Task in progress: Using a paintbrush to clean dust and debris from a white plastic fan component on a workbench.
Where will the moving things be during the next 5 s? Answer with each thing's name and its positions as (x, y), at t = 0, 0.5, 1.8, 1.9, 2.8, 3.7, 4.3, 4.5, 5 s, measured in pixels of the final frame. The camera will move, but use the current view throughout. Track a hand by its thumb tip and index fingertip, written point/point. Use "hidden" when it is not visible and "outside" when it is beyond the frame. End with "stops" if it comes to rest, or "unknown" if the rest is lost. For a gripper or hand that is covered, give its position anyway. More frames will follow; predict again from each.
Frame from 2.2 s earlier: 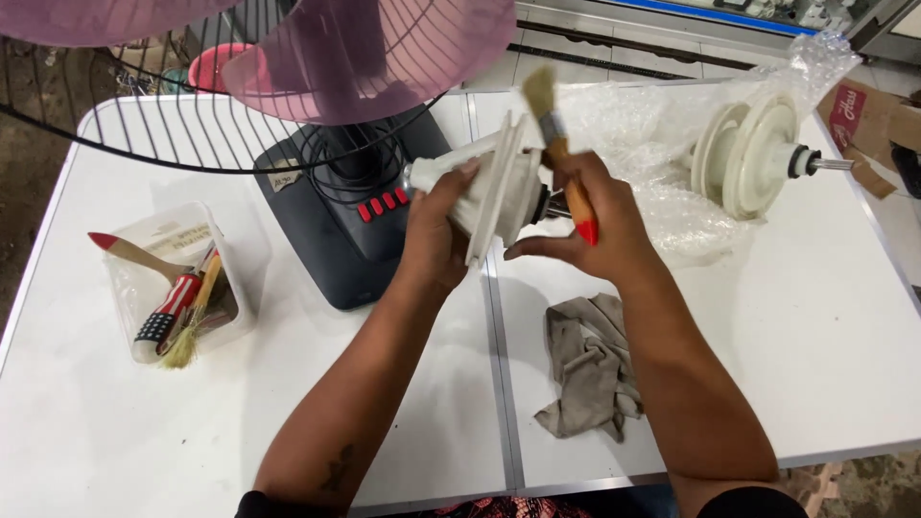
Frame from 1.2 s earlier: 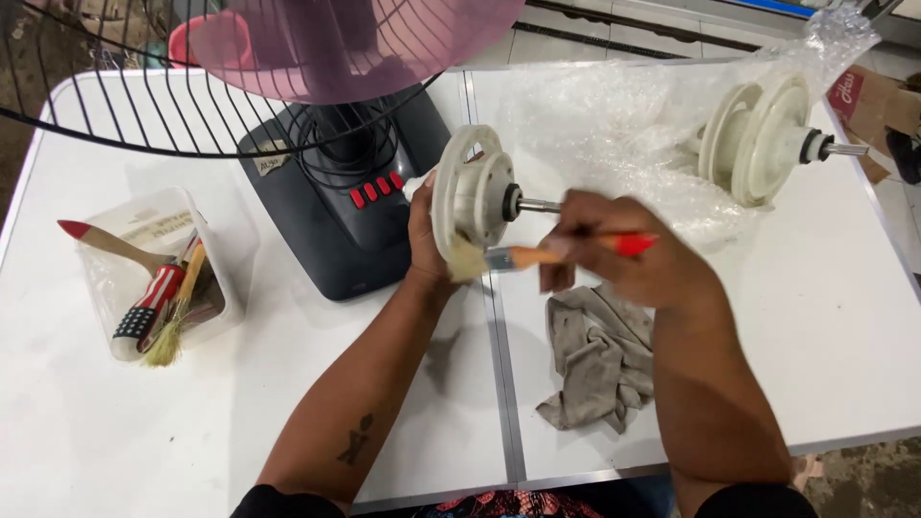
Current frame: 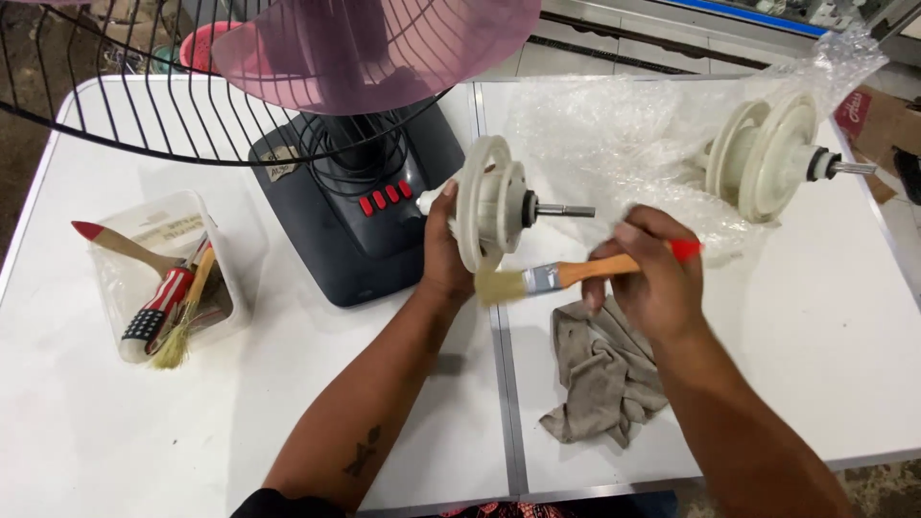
white plastic wheel component with metal shaft: (489, 206) (530, 222) (533, 225) (531, 223) (528, 223) (532, 225) (547, 228) (519, 212) (518, 215)
paintbrush with orange red-tipped handle: (584, 269) (642, 252) (644, 262) (633, 264) (632, 260) (637, 285) (650, 301) (617, 332) (636, 309)
left hand: (461, 176)/(484, 174) (513, 201)/(507, 182) (518, 200)/(509, 186) (518, 198)/(509, 185) (510, 196)/(502, 185) (511, 198)/(504, 185) (557, 229)/(522, 201) (519, 209)/(486, 185) (520, 211)/(488, 185)
right hand: (618, 230)/(622, 259) (684, 254)/(670, 251) (688, 255)/(664, 262) (666, 263)/(648, 278) (675, 256)/(644, 268) (677, 271)/(647, 283) (678, 306)/(655, 297) (633, 318)/(615, 329) (676, 322)/(642, 314)

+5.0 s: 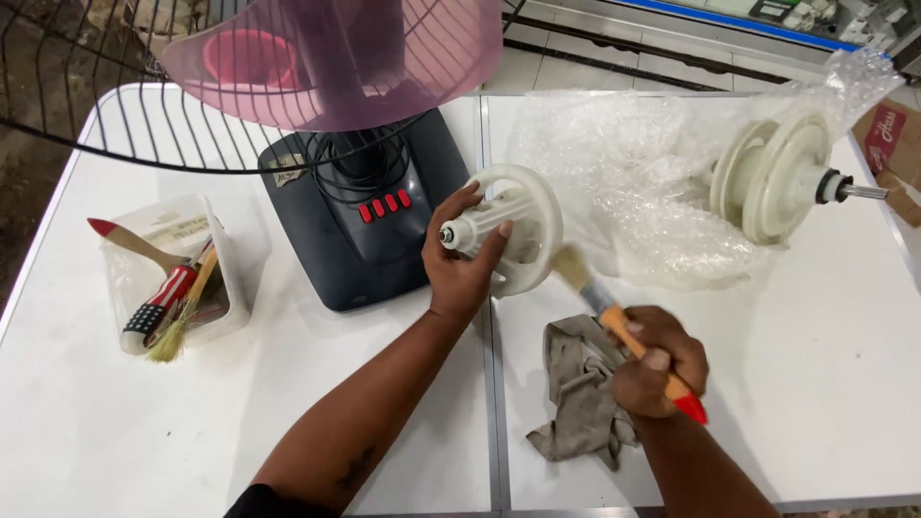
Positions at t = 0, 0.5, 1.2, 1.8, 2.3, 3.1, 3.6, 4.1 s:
white plastic wheel component with metal shaft: (507, 230) (508, 232) (510, 232) (510, 231) (513, 234) (522, 244) (527, 247) (519, 247)
paintbrush with orange red-tipped handle: (623, 329) (612, 325) (620, 340) (622, 315) (609, 347) (616, 315) (663, 295) (642, 301)
left hand: (509, 226)/(478, 199) (512, 227)/(481, 200) (515, 228)/(484, 200) (510, 229)/(486, 202) (516, 231)/(492, 206) (531, 242)/(505, 216) (521, 240)/(501, 215) (503, 234)/(493, 212)
right hand: (663, 345)/(630, 335) (642, 324)/(620, 325) (645, 325)/(631, 343) (641, 321)/(628, 324) (672, 391)/(629, 353) (637, 325)/(619, 323) (710, 280)/(681, 294) (685, 291)/(657, 298)

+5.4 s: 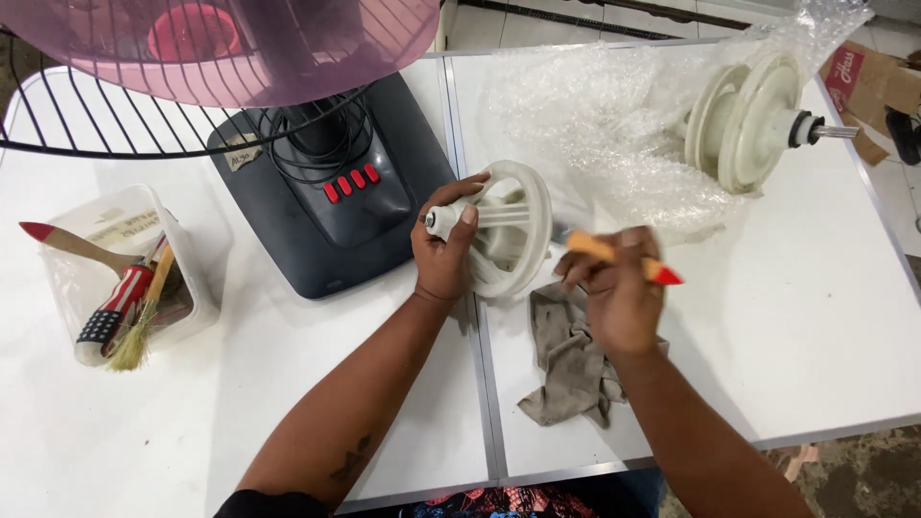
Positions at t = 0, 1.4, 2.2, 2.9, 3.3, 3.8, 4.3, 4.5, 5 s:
white plastic wheel component with metal shaft: (502, 227) (499, 227) (501, 225) (502, 226) (502, 227) (496, 226) (492, 242) (501, 260) (499, 259)
paintbrush with orange red-tipped handle: (596, 248) (613, 282) (628, 265) (623, 264) (604, 264) (617, 280) (631, 245) (603, 284) (629, 272)
left hand: (472, 204)/(480, 187) (464, 203)/(477, 185) (463, 204)/(476, 187) (464, 205)/(477, 188) (463, 204)/(478, 189) (450, 199)/(476, 184) (456, 194)/(493, 195) (481, 211)/(514, 214) (478, 209)/(509, 217)
right hand: (631, 231)/(604, 243) (643, 260)/(618, 291) (679, 259)/(636, 263) (665, 261)/(635, 261) (629, 254)/(613, 271) (644, 262)/(617, 281) (679, 233)/(639, 245) (642, 247)/(614, 281) (664, 251)/(636, 270)

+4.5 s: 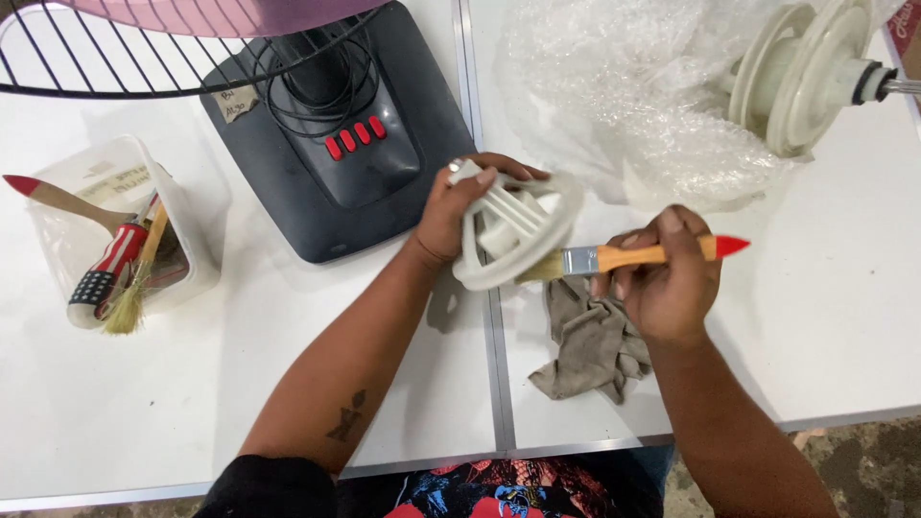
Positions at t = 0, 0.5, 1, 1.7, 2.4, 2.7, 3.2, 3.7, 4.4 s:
paintbrush with orange red-tipped handle: (627, 256) (658, 244) (645, 233) (653, 259) (657, 243) (664, 250) (609, 324) (626, 332) (712, 293)
left hand: (497, 172)/(533, 177) (494, 169)/(527, 179) (492, 170)/(523, 180) (494, 171)/(524, 180) (488, 161)/(523, 171) (492, 166)/(525, 173) (504, 176)/(530, 183) (517, 187)/(541, 187) (523, 193)/(546, 192)
right hand: (675, 216)/(641, 253) (701, 221)/(667, 242) (680, 206)/(661, 245) (687, 232)/(675, 261) (701, 231)/(672, 247) (711, 247)/(684, 259) (715, 350)/(671, 337) (662, 320)/(631, 323) (726, 307)/(750, 293)

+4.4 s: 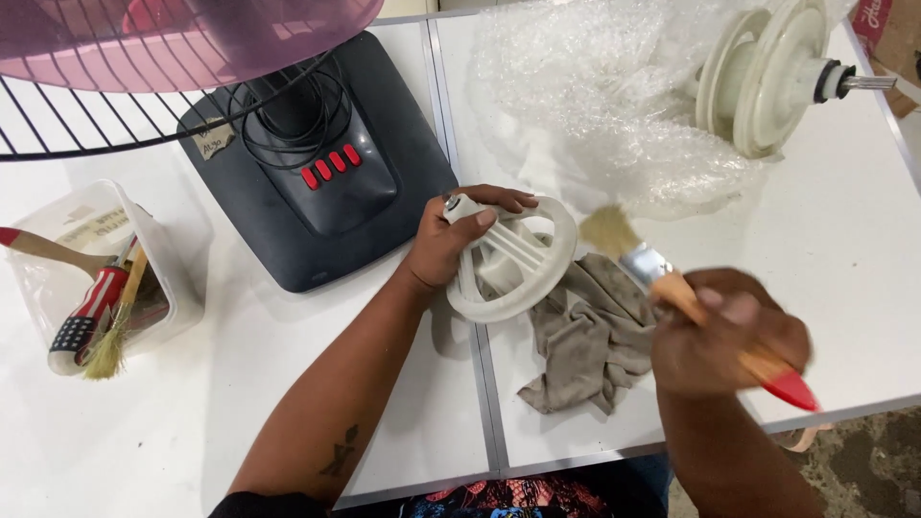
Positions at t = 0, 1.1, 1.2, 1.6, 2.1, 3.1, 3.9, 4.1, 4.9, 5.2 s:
white plastic wheel component with metal shaft: (509, 255) (508, 255) (509, 257) (507, 257) (506, 257) (503, 259) (498, 266) (495, 266) (467, 195) (473, 194)
paintbrush with orange red-tipped handle: (689, 302) (625, 371) (642, 334) (624, 347) (626, 367) (628, 330) (663, 289) (659, 259) (589, 252) (577, 302)
left hand: (496, 214)/(519, 211) (493, 215)/(518, 214) (494, 216)/(520, 214) (497, 216)/(522, 213) (496, 216)/(521, 215) (498, 217)/(522, 216) (493, 218)/(524, 223) (482, 212)/(517, 220) (398, 166)/(440, 162) (394, 171)/(429, 158)
right hand: (703, 315)/(726, 300) (614, 386)/(624, 397) (635, 333)/(636, 330) (632, 357)/(638, 369) (640, 363)/(629, 360) (642, 362)/(625, 365) (720, 269)/(698, 296) (716, 235)/(681, 258) (621, 217)/(603, 248) (637, 274)/(607, 301)

